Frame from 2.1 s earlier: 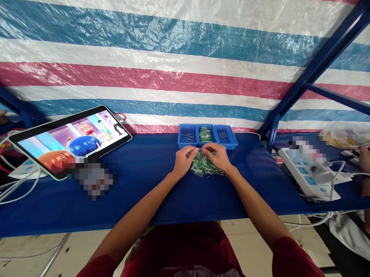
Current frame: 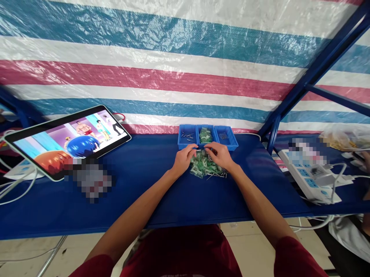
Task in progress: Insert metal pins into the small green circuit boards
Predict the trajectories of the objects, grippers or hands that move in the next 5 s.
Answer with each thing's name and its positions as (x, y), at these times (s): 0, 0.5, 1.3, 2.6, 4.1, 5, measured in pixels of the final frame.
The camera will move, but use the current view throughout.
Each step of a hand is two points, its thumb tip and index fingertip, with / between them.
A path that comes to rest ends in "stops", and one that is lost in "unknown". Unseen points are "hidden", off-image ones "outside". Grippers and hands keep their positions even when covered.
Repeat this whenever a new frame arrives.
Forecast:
right hand: (206, 149)/(203, 149) (201, 152)/(201, 154) (203, 149)/(203, 154) (206, 138)/(205, 145) (201, 151)/(200, 153) (204, 148)/(201, 151)

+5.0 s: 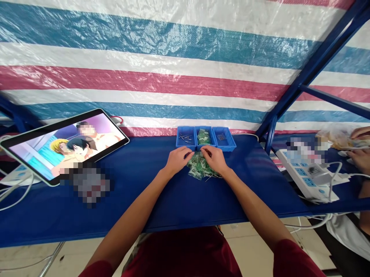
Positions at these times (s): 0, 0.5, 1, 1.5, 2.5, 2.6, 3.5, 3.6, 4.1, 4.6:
left hand: (193, 152)/(192, 155) (199, 160)/(196, 164) (195, 154)/(193, 159) (194, 152)/(192, 157) (195, 151)/(191, 143) (194, 150)/(192, 146) (192, 149)/(191, 146) (190, 148)/(192, 147) (191, 148)/(189, 149) (195, 152)/(191, 157)
right hand: (202, 149)/(200, 152) (202, 150)/(200, 153) (202, 150)/(200, 153) (203, 150)/(201, 152) (206, 151)/(198, 145) (205, 152)/(198, 147) (203, 151)/(198, 150) (202, 151)/(200, 151) (202, 152)/(197, 149) (199, 153)/(204, 159)

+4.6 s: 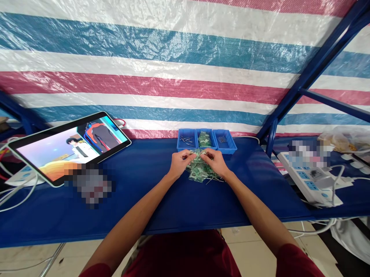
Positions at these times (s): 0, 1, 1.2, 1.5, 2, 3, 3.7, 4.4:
left hand: (196, 155)/(192, 159) (195, 165)/(191, 159) (195, 165)/(191, 160) (196, 160)/(190, 159) (193, 152)/(188, 150) (198, 156)/(192, 158) (196, 155)/(195, 151) (194, 154)/(191, 158)
right hand: (200, 155)/(205, 161) (208, 149)/(205, 148) (207, 149)/(204, 149) (207, 150)/(204, 150) (195, 162)/(195, 161) (200, 154)/(200, 158) stops

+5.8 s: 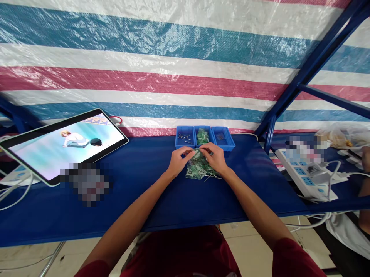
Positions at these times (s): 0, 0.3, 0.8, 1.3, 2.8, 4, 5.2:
left hand: (195, 152)/(194, 154) (193, 151)/(193, 152) (193, 150)/(188, 145) (193, 150)/(193, 151) (195, 154)/(195, 154) stops
right hand: (201, 149)/(199, 150) (198, 151)/(199, 154) (200, 153)/(195, 150) (199, 151)/(199, 154) (199, 151)/(198, 149) (206, 155)/(206, 155) (201, 150)/(203, 151)

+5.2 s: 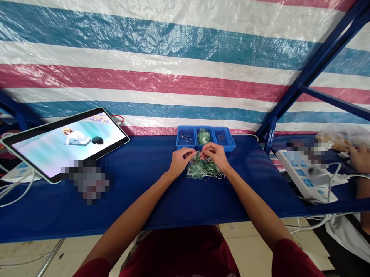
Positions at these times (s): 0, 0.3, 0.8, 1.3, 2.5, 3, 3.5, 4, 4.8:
left hand: (196, 153)/(195, 154) (194, 151)/(195, 155) (195, 152)/(195, 151) (192, 148)/(189, 149) (194, 150)/(193, 150) (193, 149)/(190, 160) (195, 152)/(194, 151) (194, 150)/(193, 151) (194, 152)/(197, 150)
right hand: (202, 150)/(204, 151) (201, 150)/(201, 151) (201, 149)/(202, 153) (201, 150)/(200, 154) (198, 153)/(198, 157) (198, 153)/(197, 155) (200, 150)/(201, 158) (199, 151)/(199, 154) (204, 147)/(201, 145)

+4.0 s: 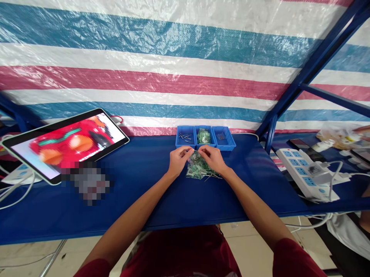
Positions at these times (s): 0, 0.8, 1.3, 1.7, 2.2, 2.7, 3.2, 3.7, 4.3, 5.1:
thin metal pin: (196, 151) (198, 148) (195, 149) (195, 151) (194, 152) (197, 150) (187, 148) hidden hidden hidden
left hand: (194, 150)/(193, 151) (194, 152)/(197, 149) (191, 149)/(193, 144) (193, 150)/(193, 146) (193, 151)/(193, 150) (194, 152)/(192, 155) (189, 145)/(186, 157) (189, 142)/(189, 140) (195, 159)/(196, 156) (194, 158)/(196, 157)
right hand: (199, 151)/(198, 154) (204, 147)/(201, 145) (202, 148)/(199, 148) (197, 154)/(195, 153) (196, 154)/(196, 155) (201, 149)/(200, 154) (201, 149)/(203, 158) (201, 148)/(203, 157) (200, 156)/(202, 157) (207, 157)/(208, 158)

